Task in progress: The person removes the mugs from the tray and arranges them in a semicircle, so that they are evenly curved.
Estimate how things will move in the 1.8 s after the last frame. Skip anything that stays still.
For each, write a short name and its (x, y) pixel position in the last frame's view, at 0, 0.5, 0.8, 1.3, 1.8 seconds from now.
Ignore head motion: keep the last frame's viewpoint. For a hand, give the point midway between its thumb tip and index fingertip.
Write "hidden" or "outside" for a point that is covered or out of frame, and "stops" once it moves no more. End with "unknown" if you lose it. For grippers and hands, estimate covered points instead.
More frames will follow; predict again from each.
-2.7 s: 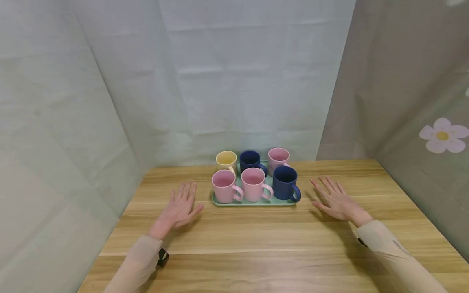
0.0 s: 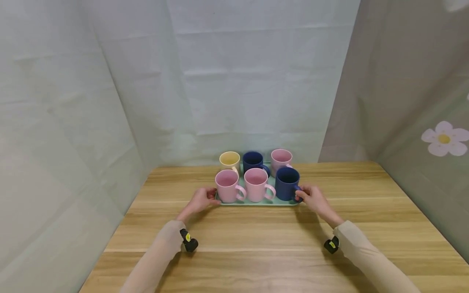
right hand: (289, 193) (292, 187) (294, 186) (296, 187) (289, 190)

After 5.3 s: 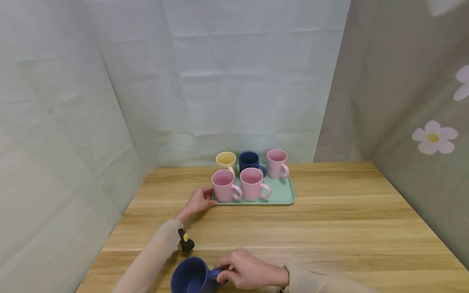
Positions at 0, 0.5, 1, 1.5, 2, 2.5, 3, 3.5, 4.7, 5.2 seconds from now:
pink mug: (251, 184) (251, 184) (251, 184) (251, 184) (251, 184) (251, 184) (252, 184) (252, 185) (254, 187) (250, 194)
right hand: (207, 279) (211, 282) (216, 258) (235, 214) (252, 194) (259, 190) (257, 189) (260, 191) (263, 191) (260, 196)

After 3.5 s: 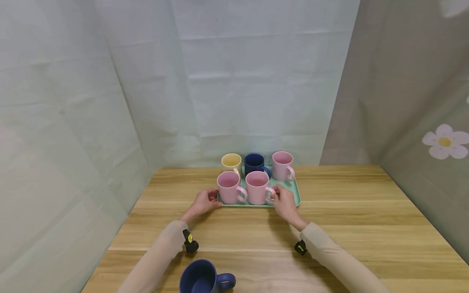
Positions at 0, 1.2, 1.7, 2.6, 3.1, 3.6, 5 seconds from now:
pink mug: (257, 187) (259, 189) (255, 196) (241, 212) (230, 228) (221, 235) (219, 239)
right hand: (265, 193) (269, 193) (265, 199) (252, 214) (241, 227) (232, 238) (238, 200)

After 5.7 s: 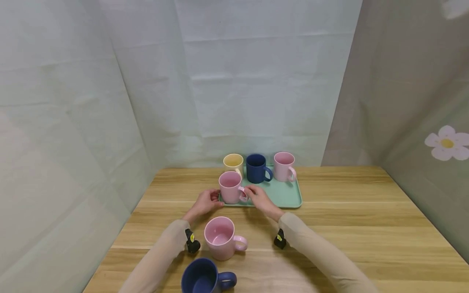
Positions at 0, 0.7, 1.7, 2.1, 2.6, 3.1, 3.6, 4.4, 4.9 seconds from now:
pink mug: (231, 187) (232, 187) (239, 195) (242, 200) (243, 208) (243, 213) stops
right hand: (235, 191) (236, 191) (248, 196) (251, 202) (253, 209) (254, 215) (255, 219) (263, 206) (277, 191)

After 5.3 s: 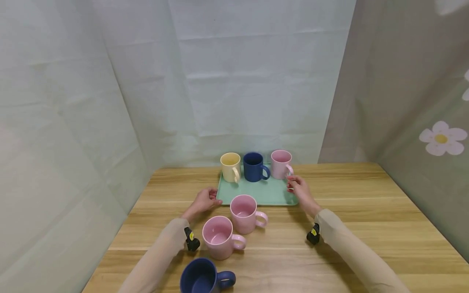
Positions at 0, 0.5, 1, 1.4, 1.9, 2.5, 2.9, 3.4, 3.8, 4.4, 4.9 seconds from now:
pink mug: (281, 164) (281, 164) (281, 164) (281, 164) (283, 165) (284, 164) (286, 170) (286, 174) (285, 177) (283, 182) (280, 188)
right hand: (282, 180) (287, 172) (284, 170) (280, 170) (279, 171) (283, 170) (285, 174) (286, 179) (287, 182) (288, 187) (288, 193)

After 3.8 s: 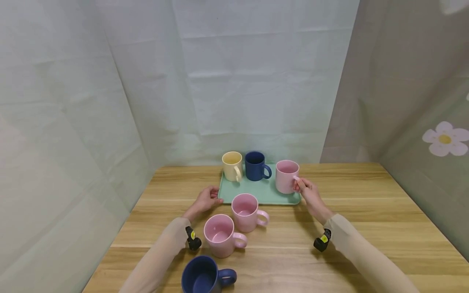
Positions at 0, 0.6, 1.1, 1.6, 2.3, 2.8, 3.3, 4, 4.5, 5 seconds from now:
pink mug: (287, 177) (284, 181) (281, 188) (279, 195) (279, 205) stops
right hand: (288, 181) (289, 186) (290, 192) (289, 198) (289, 208) (290, 211) (288, 214) (289, 208) (286, 192) (280, 177)

